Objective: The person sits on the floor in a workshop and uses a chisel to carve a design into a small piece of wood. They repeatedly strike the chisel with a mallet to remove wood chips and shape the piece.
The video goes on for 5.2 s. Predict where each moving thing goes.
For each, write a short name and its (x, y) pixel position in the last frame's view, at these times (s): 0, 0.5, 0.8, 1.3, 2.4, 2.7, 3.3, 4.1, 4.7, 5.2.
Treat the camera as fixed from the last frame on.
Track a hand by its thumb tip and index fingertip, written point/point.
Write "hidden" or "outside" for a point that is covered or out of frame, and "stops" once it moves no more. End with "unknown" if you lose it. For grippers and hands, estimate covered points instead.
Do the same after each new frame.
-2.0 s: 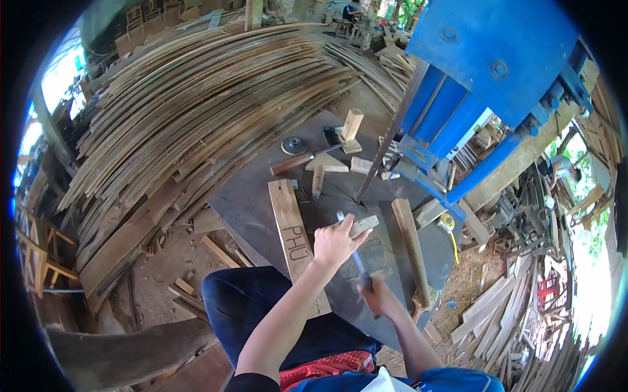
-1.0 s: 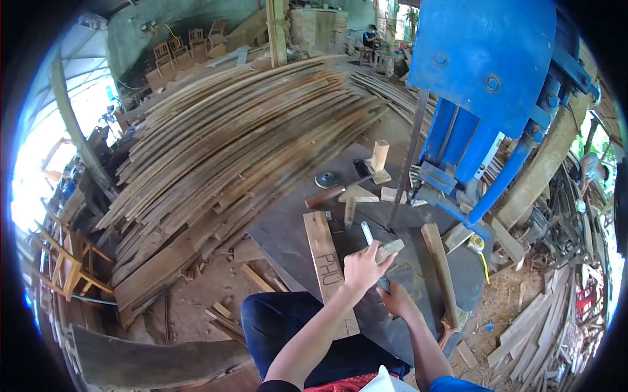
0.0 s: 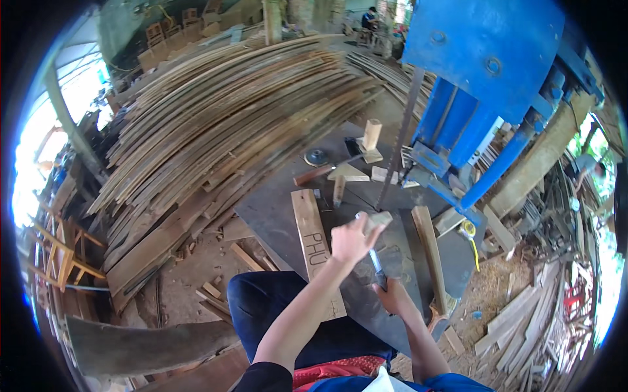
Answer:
small wooden block with drawn lines: (378, 221) (378, 223) (375, 220) (374, 222) (380, 225) (370, 214) (373, 218) (370, 214) (340, 237) (319, 250)
long metal file with dark handle: (377, 265) (371, 254) (380, 266) (377, 271) (382, 273) (372, 256) (367, 251) (375, 261) (350, 267) (339, 267)
left hand: (383, 226)/(364, 225) (383, 229)/(364, 218) (380, 222)/(362, 211) (381, 222)/(360, 217) (384, 230)/(364, 224) (376, 215)/(355, 210) (379, 224)/(358, 220) (378, 216)/(354, 209) (342, 245)/(321, 238) (316, 261)/(295, 253)
right hand: (374, 286)/(384, 288) (368, 267)/(376, 269) (380, 292)/(388, 290) (377, 294)/(385, 297) (379, 297)/(389, 296) (365, 277)/(379, 277) (362, 266)/(375, 267) (370, 289)/(383, 288) (352, 294)/(364, 288) (347, 288)/(358, 285)

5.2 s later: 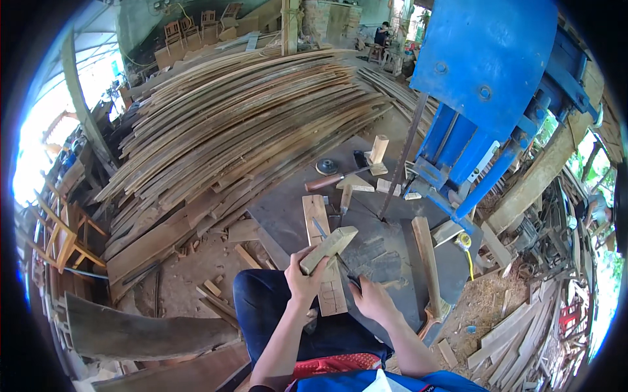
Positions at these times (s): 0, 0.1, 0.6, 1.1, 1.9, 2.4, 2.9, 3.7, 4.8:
small wooden block with drawn lines: (329, 249) (330, 249) (325, 244) (325, 240) (339, 241) (339, 257) (335, 236) (342, 231) (328, 241)
long metal file with dark handle: (344, 268) (346, 268) (337, 273) (328, 257) (339, 254) (330, 241) (336, 264) (337, 261) (334, 257)
left hand: (325, 259)/(307, 250) (325, 259)/(306, 246) (319, 256)/(300, 241) (319, 252)/(303, 236) (331, 254)/(328, 237) (331, 272)/(330, 258) (331, 252)/(321, 237) (334, 239)/(323, 227) (330, 239)/(313, 226)
right hand: (351, 287)/(360, 286) (354, 284)/(363, 282) (343, 284)/(353, 285) (332, 272)/(338, 272) (343, 269)/(349, 271) (345, 281)/(349, 284) (341, 283)/(347, 287) (340, 271)/(345, 280) (336, 271)/(342, 277)

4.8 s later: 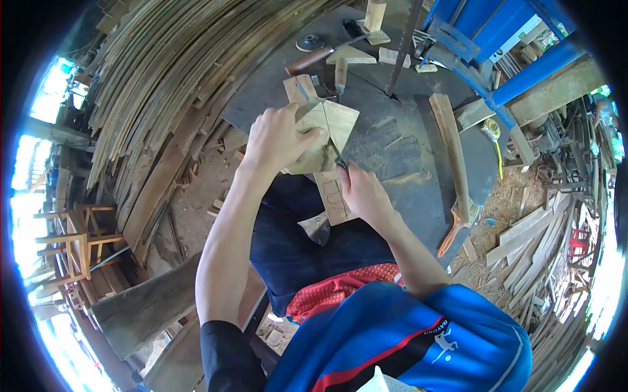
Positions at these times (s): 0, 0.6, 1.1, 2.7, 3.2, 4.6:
small wooden block with drawn lines: (322, 135) (341, 168) (341, 169) (350, 126) (337, 121) (311, 102)
long metal file with dark handle: (336, 152) (326, 140) (326, 137) (360, 170) (348, 161) (328, 136)
left hand: (324, 133)/(299, 119) (336, 193)/(329, 167) (343, 200)/(332, 172) (342, 143)/(328, 138) (328, 139)/(310, 128) (303, 111)/(290, 84)
right hand: (340, 169)/(349, 175) (356, 200)/(364, 200) (361, 201)/(363, 196) (360, 176)/(367, 182) (347, 174)/(356, 181) (343, 168)/(348, 165)

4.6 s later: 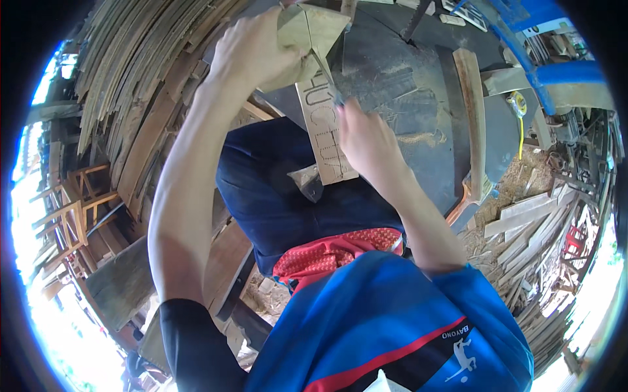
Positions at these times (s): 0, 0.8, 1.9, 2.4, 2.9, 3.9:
small wooden block with drawn lines: (306, 34) (290, 49) (306, 84) (324, 75) (354, 88) (354, 107)
long metal file with dark handle: (327, 76) (323, 70) (324, 98) (325, 104) (322, 56) (351, 139)
left hand: (295, 45)/(279, 14) (286, 32)/(272, 2) (313, 67)/(287, 39) (328, 73)/(319, 55) (364, 102)/(359, 71) (353, 93)/(333, 77)
right hand: (343, 115)/(350, 112) (334, 99)/(341, 104) (327, 111)/(334, 121) (333, 121)/(338, 132) (348, 126)/(354, 137) (348, 161)/(353, 167)

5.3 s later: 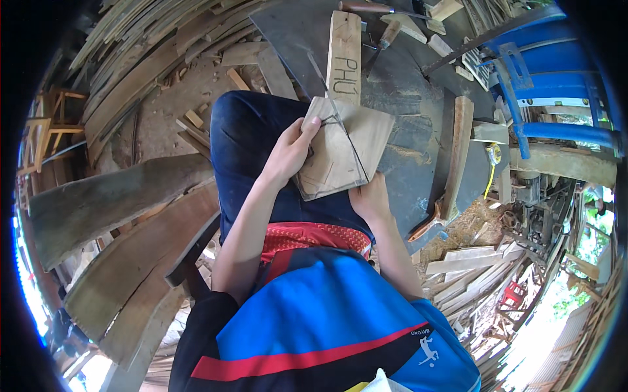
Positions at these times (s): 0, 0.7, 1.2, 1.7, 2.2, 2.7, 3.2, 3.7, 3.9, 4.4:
small wooden block with drawn lines: (341, 147) (349, 157) (352, 158) (344, 157) (320, 131) (279, 89) (321, 110) (323, 132) (323, 128) (324, 123)
long metal file with dark handle: (332, 105) (351, 114) (361, 107) (354, 159) (333, 133) (397, 192) (377, 136) (348, 142) (369, 127) (344, 114)
left hand: (318, 117)/(322, 124) (321, 135)/(315, 126) (326, 139)/(318, 128) (305, 126)/(314, 128) (292, 106)/(298, 98) (247, 69)/(250, 67) (299, 84)/(291, 81) (315, 105)/(302, 102) (320, 101)/(305, 104) (315, 86)/(296, 97)
right hand: (351, 177)/(349, 166) (346, 197)/(350, 172) (347, 200)/(355, 173) (354, 191)/(352, 172) (354, 170)/(359, 158) (395, 195)/(398, 195) (386, 186)/(388, 188) (366, 185)/(366, 188) (373, 177)/(372, 176) (352, 159)/(359, 162)

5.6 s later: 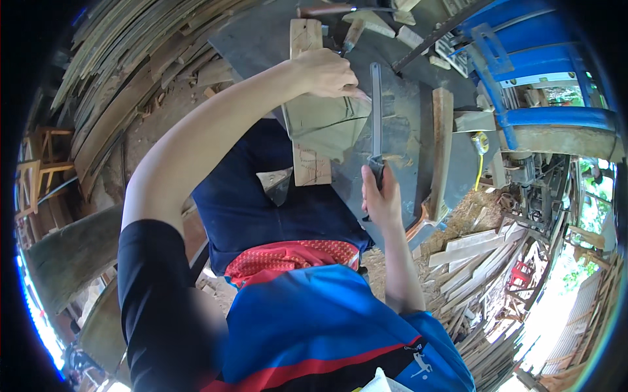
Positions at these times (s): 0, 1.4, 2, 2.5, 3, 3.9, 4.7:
small wooden block with drawn lines: (326, 120) (317, 92) (320, 92) (321, 93) (322, 93) (326, 85) (347, 88)
long metal file with dark handle: (377, 127) (330, 93) (318, 112) (316, 111) (320, 109) (338, 127) (318, 112)
left hand: (359, 92)/(343, 81) (283, 70)/(275, 76) (287, 69)/(279, 84) (287, 68)/(280, 83) (287, 68)/(280, 82) (298, 55)/(276, 72) (331, 85)/(302, 73)
right hand: (366, 166)/(366, 173) (337, 140)/(343, 140) (333, 163)/(340, 154) (337, 159)/(344, 154) (340, 161)/(346, 148) (358, 182)/(367, 177) (320, 135)/(328, 135)

